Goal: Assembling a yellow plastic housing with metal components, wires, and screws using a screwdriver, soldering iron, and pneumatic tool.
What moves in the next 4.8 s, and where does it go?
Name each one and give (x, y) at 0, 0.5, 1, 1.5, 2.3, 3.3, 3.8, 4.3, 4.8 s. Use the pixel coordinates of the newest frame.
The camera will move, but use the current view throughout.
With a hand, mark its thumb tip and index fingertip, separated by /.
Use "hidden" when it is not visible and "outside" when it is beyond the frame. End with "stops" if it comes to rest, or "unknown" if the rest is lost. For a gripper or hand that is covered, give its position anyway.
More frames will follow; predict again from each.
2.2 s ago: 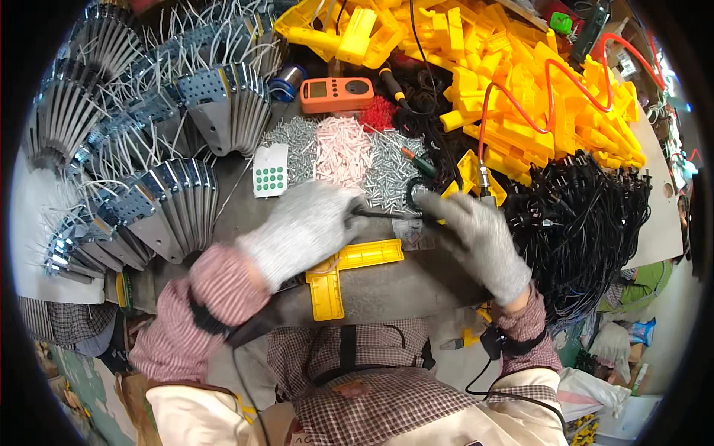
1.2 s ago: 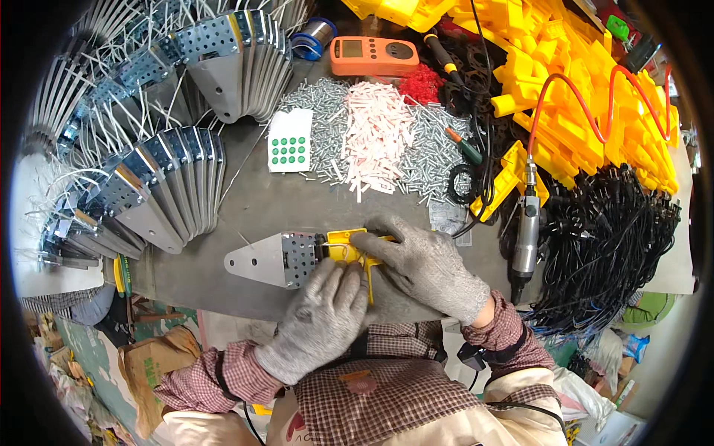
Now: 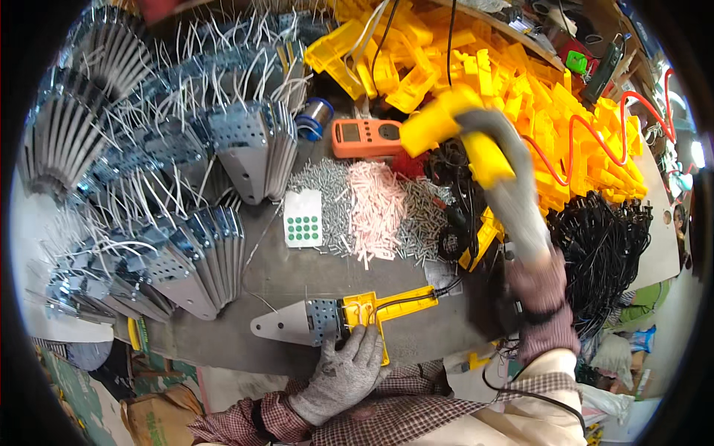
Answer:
yellow housing cover: (455, 120) (563, 271) (476, 301) (377, 320) (367, 321) (370, 320) (370, 320) (366, 315) (365, 314)
white sheet of green stickers: (303, 219) (303, 219) (303, 219) (303, 219) (303, 219) (295, 189) (301, 223) stops
left hand: (386, 372)/(374, 340) (388, 371)/(375, 338) (386, 369)/(376, 334) (368, 390)/(374, 352) (345, 244)/(334, 238) (325, 217)/(322, 200) (341, 340)/(345, 327) (348, 389)/(366, 373) (321, 226)/(317, 212)
right hand: (468, 152)/(464, 123) (525, 263)/(532, 239) (437, 282)/(446, 264) (398, 315)/(391, 291) (395, 279)/(406, 275) (359, 209)/(353, 200) (401, 365)/(400, 352) (401, 373)/(396, 364) (331, 211)/(332, 199)

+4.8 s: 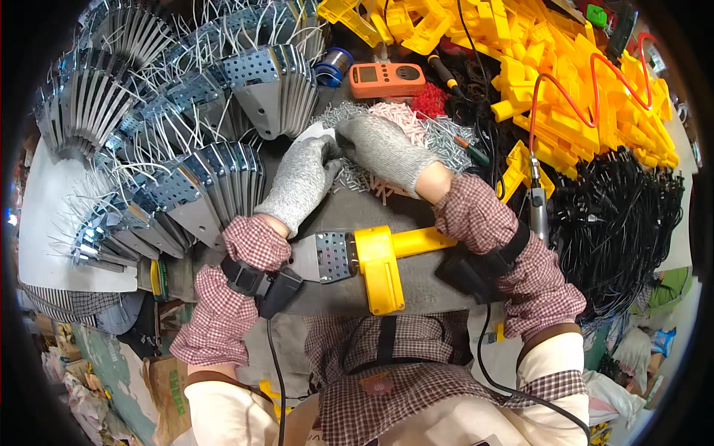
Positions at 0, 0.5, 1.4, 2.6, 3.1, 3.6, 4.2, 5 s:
yellow housing base with metal heating plate: (348, 254) (351, 269) (342, 259) (344, 240) (325, 245) (337, 238) (344, 245) (363, 226)
yellow housing cover: (382, 256) (385, 261) (377, 261) (378, 261) (420, 239) (437, 234) (442, 237) (411, 283)
white sheet of green stickers: (315, 132) (315, 132) (309, 151) (349, 194) stops
silver pneumatic screwdriver: (539, 214) (539, 214) (539, 214) (539, 214) (532, 201) (549, 201) (534, 212) (411, 365)
left hand: (336, 166)/(332, 153) (400, 201)/(397, 193) (276, 183)/(280, 168) (364, 290)/(401, 282) (419, 261)/(431, 204) (442, 248)/(441, 214) (437, 252)/(440, 217) (433, 234)/(428, 227)
right hand: (345, 149)/(346, 139) (450, 245)/(454, 233) (444, 256)/(445, 243) (416, 254)/(414, 221) (492, 227)/(512, 188) (591, 209)/(583, 138) (546, 242)/(522, 175) (388, 404)/(344, 343)

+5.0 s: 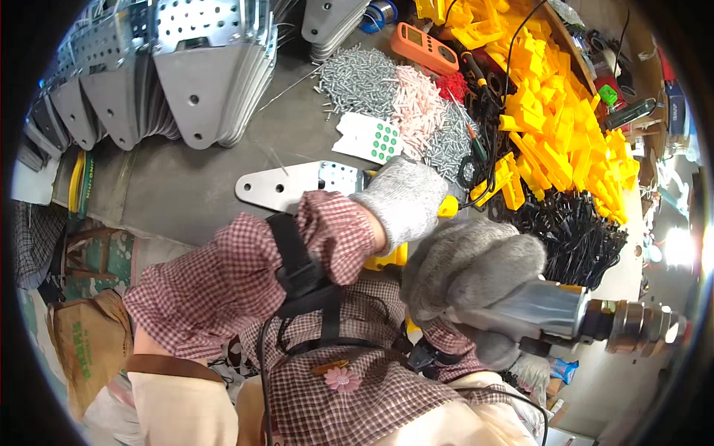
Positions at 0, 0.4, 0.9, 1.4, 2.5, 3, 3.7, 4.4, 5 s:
yellow housing base with metal heating plate: (355, 181) (356, 186) (364, 198) (345, 193) (388, 260) (397, 242) (397, 242) (389, 251) (384, 247)
yellow housing cover: (390, 254) (388, 260) (387, 224) (380, 215) (358, 227) (372, 248) (372, 248) (360, 252) (364, 256)
black power cord with plug: (484, 193) (484, 193) hidden hidden (398, 79) (248, 149) stops
silver pneumatic screwdriver: (535, 310) (544, 295) (517, 121) (543, 158) (515, 232) stops
left hand: (433, 208)/(424, 201) (431, 223)/(427, 206) (385, 210)/(379, 180) (379, 205)/(376, 171) (332, 178)/(326, 190) (422, 148)/(425, 136) (408, 186)/(416, 177) (388, 235)/(381, 228) (363, 284)/(383, 224)
right hand: (489, 367)/(475, 291) (522, 359)/(523, 295) (516, 150)/(507, 88) (557, 155)/(515, 112) (483, 146)/(478, 125) (452, 153)/(448, 141) (467, 212)/(463, 194) (424, 248)/(422, 235) (398, 260)/(398, 249)

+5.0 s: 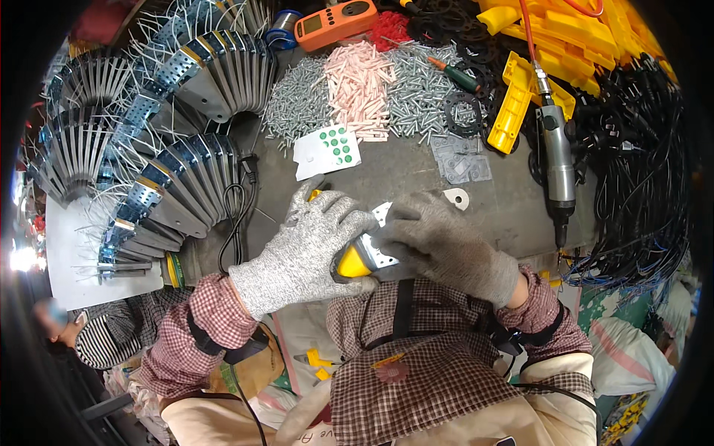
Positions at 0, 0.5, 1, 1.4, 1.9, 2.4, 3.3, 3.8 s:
yellow housing base with metal heating plate: (368, 248) (369, 247) (366, 246) (362, 238) (356, 224) (360, 223) (365, 226) (367, 219)
yellow housing cover: (351, 262) (356, 265) (354, 261) (346, 256) (343, 241) (347, 245) (353, 246) (345, 233)
silver pneumatic screwdriver: (558, 165) (558, 165) (558, 165) (553, 154) (490, 139) (469, 160) (472, 172) (459, 151)
left hand: (367, 286)/(369, 223) (373, 283)/(375, 222) (383, 279)/(368, 226) (376, 257)/(352, 225) (371, 245)/(348, 211) (370, 250)/(355, 212) (387, 254)/(357, 213) (355, 222)/(353, 207)
right hand: (389, 256)/(384, 245) (384, 275)/(376, 251) (381, 276)/(371, 252) (549, 177)/(569, 128) (526, 125)/(500, 85) (488, 136)/(474, 108) (479, 147)/(455, 127) (476, 119)/(459, 104)

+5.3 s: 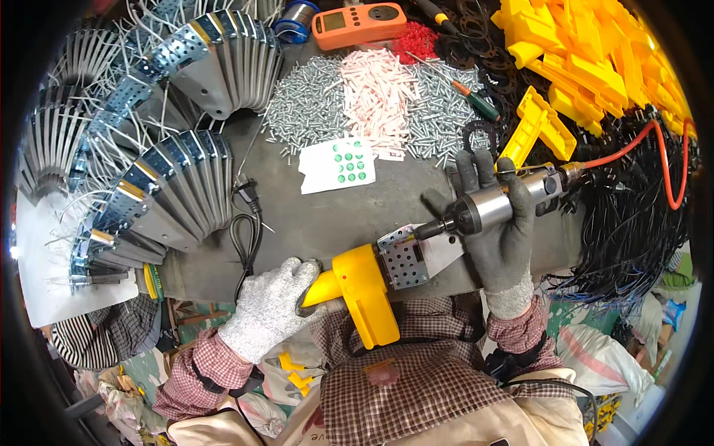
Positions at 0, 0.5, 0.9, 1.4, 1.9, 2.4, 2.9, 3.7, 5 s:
yellow housing base with metal heating plate: (384, 265) (385, 267) (382, 259) (384, 257) (385, 263) (386, 262) (411, 253) (347, 319) (329, 252)
yellow housing cover: (357, 285) (360, 286) (359, 283) (360, 282) (359, 284) (360, 284) (379, 288) (335, 380) (267, 296)
black power cord with plug: (247, 234) (247, 234) (247, 234) (247, 234) (247, 234) (247, 234) (247, 234) outside outside
white sheet of green stickers: (337, 165) (337, 165) (337, 165) (337, 165) (337, 165) (337, 165) (337, 165) hidden (459, 80)
silver pneumatic screwdriver: (499, 203) (494, 207) (506, 222) (507, 233) (504, 229) (501, 228) (564, 187) hidden hidden
left hand: (331, 309)/(312, 269) (327, 310)/(314, 270) (328, 306)/(311, 266) (335, 303)/(313, 266) (326, 309)/(309, 270) (322, 307)/(310, 270) (345, 308)/(335, 268) (419, 297)/(405, 250) (452, 90)/(446, 79)
right hand: (519, 182)/(507, 161) (518, 191)/(502, 174) (529, 204)/(515, 165) (533, 215)/(513, 182) (532, 211)/(511, 179) (527, 209)/(509, 193) (563, 178)/(559, 156) outside outside

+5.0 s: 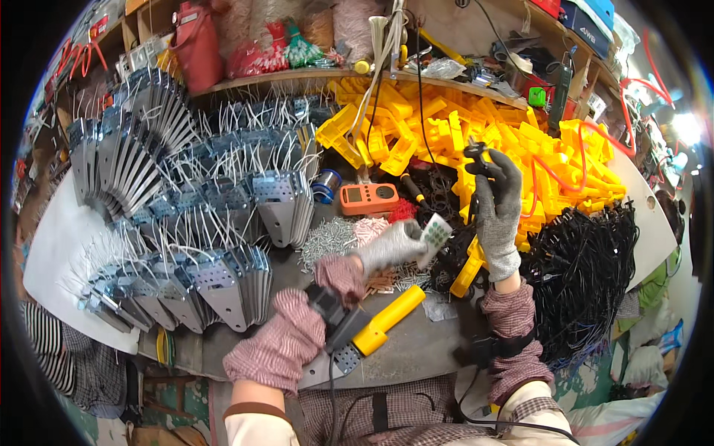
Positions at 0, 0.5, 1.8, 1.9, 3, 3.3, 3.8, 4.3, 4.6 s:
yellow housing base with metal heating plate: (355, 350) (355, 350) (355, 350) (355, 350) (355, 350) (352, 342) (361, 316) (255, 437) outside
yellow housing cover: (382, 324) (382, 324) (382, 324) (382, 324) (382, 324) (362, 312) (393, 295) (260, 438) outside
black power cord with plug: (475, 178) (424, 233) (416, 223) (416, 223) (416, 223) (416, 223) (417, 227) (309, 407) outside
white sheet of green stickers: (433, 239) (333, 246) (320, 252) (328, 274) (321, 244) (309, 271) stops
left hand: (428, 246)/(425, 238) (333, 257)/(320, 236) (312, 268)/(310, 256) (310, 276)/(307, 264) (308, 260)/(303, 240) (343, 389)/(347, 353) (396, 310)/(387, 278) outside/(273, 435) outside
right hand: (479, 180)/(485, 163) (390, 190)/(388, 185) (339, 252)/(343, 244) (342, 256)/(346, 248) (334, 251)/(335, 244) (350, 297)/(344, 285) (393, 190)/(386, 186) (378, 416)/(344, 401) (381, 402)/(364, 388)

